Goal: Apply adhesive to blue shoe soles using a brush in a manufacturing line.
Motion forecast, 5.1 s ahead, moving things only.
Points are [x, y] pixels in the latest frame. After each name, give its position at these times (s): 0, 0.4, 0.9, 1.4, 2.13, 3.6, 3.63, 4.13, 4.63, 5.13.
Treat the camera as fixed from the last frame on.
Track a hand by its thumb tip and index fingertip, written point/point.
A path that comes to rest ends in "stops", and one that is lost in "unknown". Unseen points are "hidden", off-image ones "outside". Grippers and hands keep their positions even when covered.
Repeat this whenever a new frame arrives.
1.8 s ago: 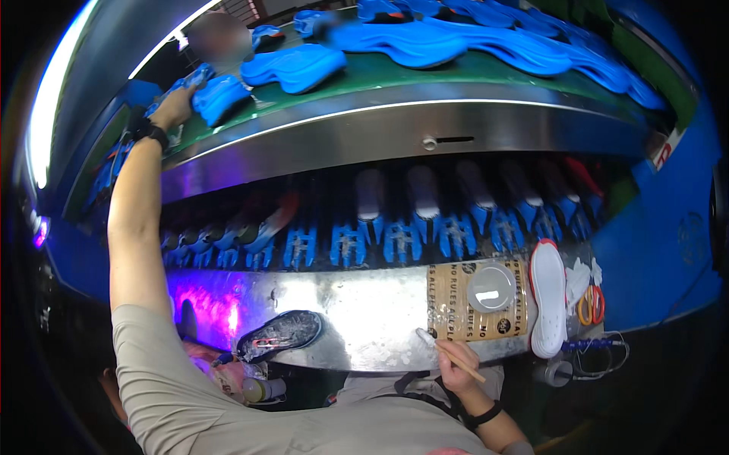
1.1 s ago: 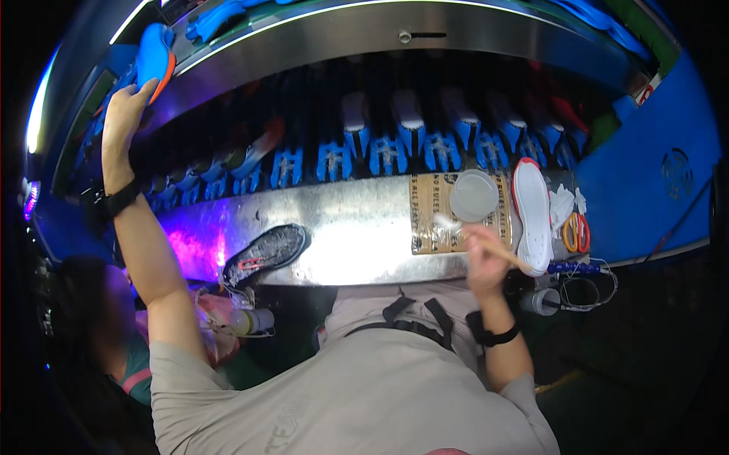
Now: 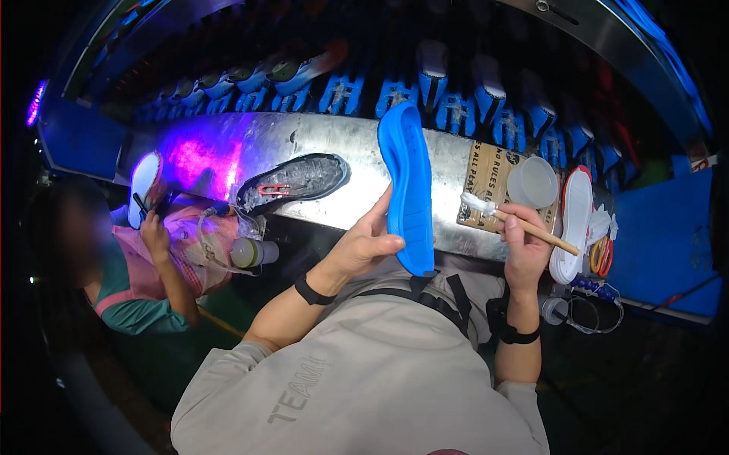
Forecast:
wooden-handled adhesive brush: [519, 223] [507, 212] [503, 248] [501, 241] [498, 272] [522, 302] [521, 306] [522, 251] [487, 230] [484, 233]
blue shoe sole: [408, 188] [426, 202] [431, 210] [423, 192] [398, 168] [410, 170] [408, 170] [399, 177] outside outside
left hand: [401, 242]/[411, 190] [414, 264]/[421, 194] [414, 269]/[426, 204] [404, 257]/[424, 190] [392, 260]/[410, 173] [447, 283]/[448, 186] [447, 283]/[447, 185] [349, 223]/[434, 200] unknown
right hand: [509, 218]/[506, 208] [493, 205]/[489, 196] [487, 233]/[485, 226] [486, 235]/[483, 229] [476, 263]/[472, 256] [507, 294]/[513, 279] [505, 297]/[510, 282] [513, 242]/[509, 226] [480, 228]/[478, 218] [478, 229]/[475, 218]

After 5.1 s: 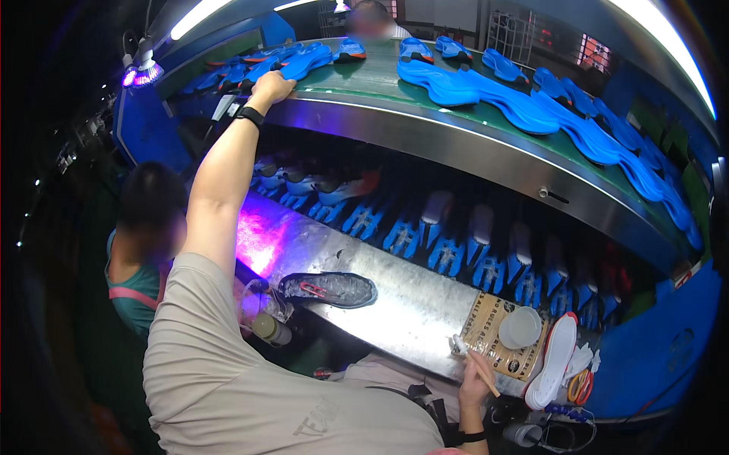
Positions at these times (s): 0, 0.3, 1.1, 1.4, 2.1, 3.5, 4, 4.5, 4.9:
wooden-handled adhesive brush: [476, 365] [480, 362] [554, 334] [558, 342] [499, 361] [486, 365] [476, 383] [482, 360] [469, 358]
blue shoe sole: [305, 61] [290, 66] [295, 67] [324, 241] [410, 362] [415, 349] [412, 339] [373, 301] [378, 271]
left hand: [294, 86]/[281, 81] [283, 79]/[269, 88] [253, 72]/[236, 78] [277, 163]/[263, 141] [401, 361]/[424, 344] [402, 358]/[425, 333] [400, 347]/[421, 316] [362, 300]/[397, 296] [347, 278]/[396, 261]
right hand: [472, 362]/[471, 353] [474, 361]/[473, 352] [541, 330]/[540, 331] [551, 333]/[549, 329] [490, 358]/[488, 348] [473, 360]/[469, 354] [461, 379]/[458, 374] [478, 356]/[474, 348] [464, 354]/[463, 347]

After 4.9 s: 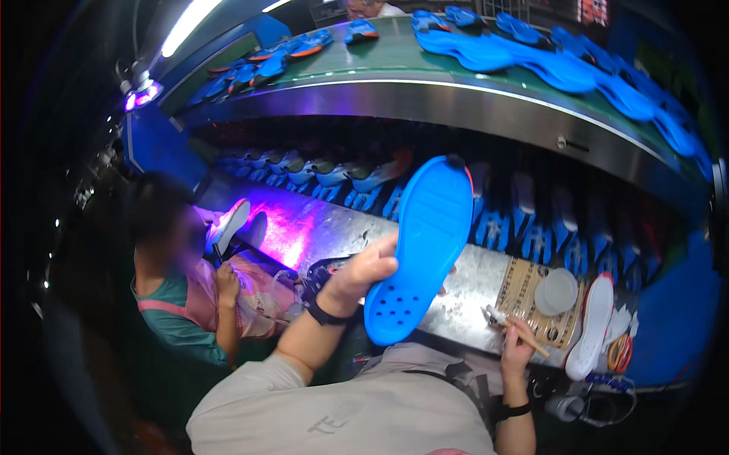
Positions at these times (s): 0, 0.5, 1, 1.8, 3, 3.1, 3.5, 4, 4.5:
wooden-handled adhesive brush: [517, 331] [514, 333] [510, 337] [512, 329] [572, 318] [577, 316] [585, 300] [552, 315] [525, 323]
blue shoe sole: [424, 248] [386, 46] stops
blue shoe sole: [361, 32] [361, 32] [360, 28] [312, 67] [460, 297] stops
left hand: [396, 257]/[441, 235] [360, 31]/[347, 27] [362, 42]/[361, 43] [321, 77]/[299, 83] [437, 351]/[461, 293] [439, 353]/[460, 295] unknown
right hand: [512, 327]/[510, 320] [508, 329]/[506, 323] [504, 336]/[502, 329] [507, 327]/[504, 320] [562, 310]/[559, 305] [566, 306]/[564, 302] [574, 296]/[574, 295] [545, 309]/[542, 301] [511, 317]/[507, 310]

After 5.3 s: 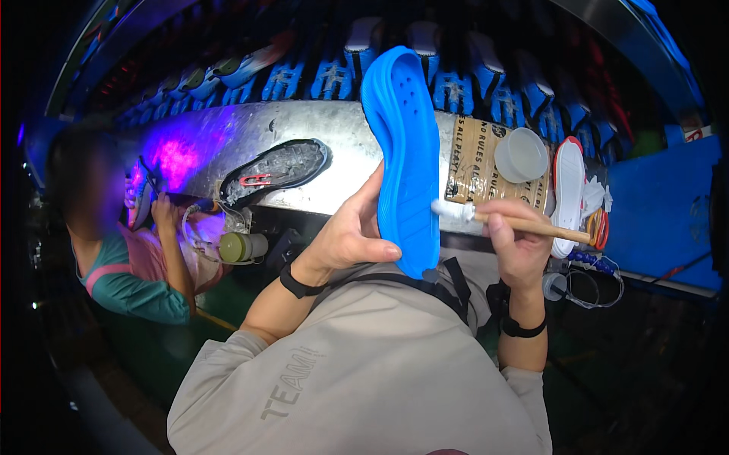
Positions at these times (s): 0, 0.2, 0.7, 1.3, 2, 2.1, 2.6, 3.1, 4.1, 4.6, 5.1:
wooden-handled adhesive brush: [513, 223] [508, 221] [512, 228] [534, 213] [483, 203] [481, 202] [482, 203] [543, 198] [540, 201] [507, 213] [518, 200]
blue shoe sole: [404, 163] [403, 156] [393, 145] [367, 143] hidden hidden outside stops
blue shoe sole: hidden hidden hidden hidden hidden hidden outside [112, 6] [409, 212] [415, 209] [418, 215]
left hand: [404, 255]/[405, 159] [403, 259]/[405, 158] [399, 266]/[398, 152] [377, 251]/[401, 149] unknown
right hand: [486, 219]/[480, 213] [490, 214]/[484, 206] [494, 224]/[487, 215] [528, 207]/[517, 194] [475, 200]/[471, 190] [475, 200]/[472, 190] [474, 200]/[470, 190] [532, 188]/[530, 178] [528, 194]/[524, 184] [489, 205]/[486, 194] [498, 191]/[494, 182]

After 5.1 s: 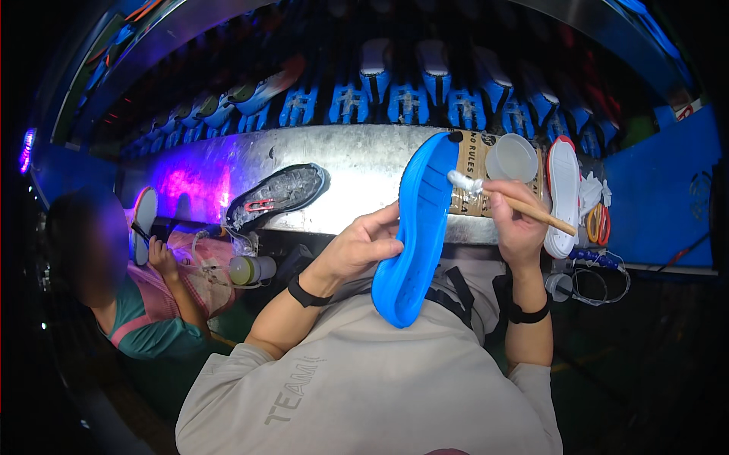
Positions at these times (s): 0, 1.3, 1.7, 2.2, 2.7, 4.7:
wooden-handled adhesive brush: [513, 204] [492, 255] [503, 217] [482, 209] [476, 217] [493, 194]
blue shoe sole: [418, 227] [393, 203] [370, 186] outside stops
blue shoe sole: hidden hidden hidden outside outside [400, 195]
left hand: [400, 247]/[420, 203] [381, 223]/[391, 179] [357, 199]/[374, 156] outside outside [403, 271]/[403, 191]
right hand: [493, 197]/[488, 189] [470, 254]/[464, 248] [489, 210]/[484, 198] [473, 206]/[470, 197] [465, 209]/[464, 198] [473, 189]/[468, 179]

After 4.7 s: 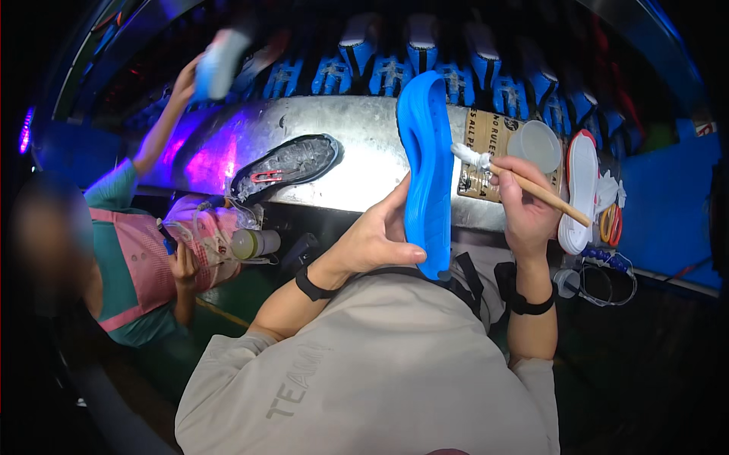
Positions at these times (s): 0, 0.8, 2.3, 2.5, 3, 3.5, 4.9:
wooden-handled adhesive brush: [522, 183] [509, 219] [538, 228] [533, 207] [502, 197] [501, 197] [592, 178]
blue shoe sole: [426, 175] [413, 158] [401, 146] [405, 143] outside hidden hidden
left hand: [425, 257]/[427, 171] [410, 237]/[423, 164] [409, 247]/[416, 149] [394, 234]/[416, 161] outside outside [399, 224]/[430, 194]
right hand: [502, 176]/[498, 165] [486, 210]/[482, 204] [534, 220]/[524, 211] [525, 207]/[519, 193] [494, 192]/[492, 182] [495, 192]/[492, 183] [583, 163]/[579, 157]

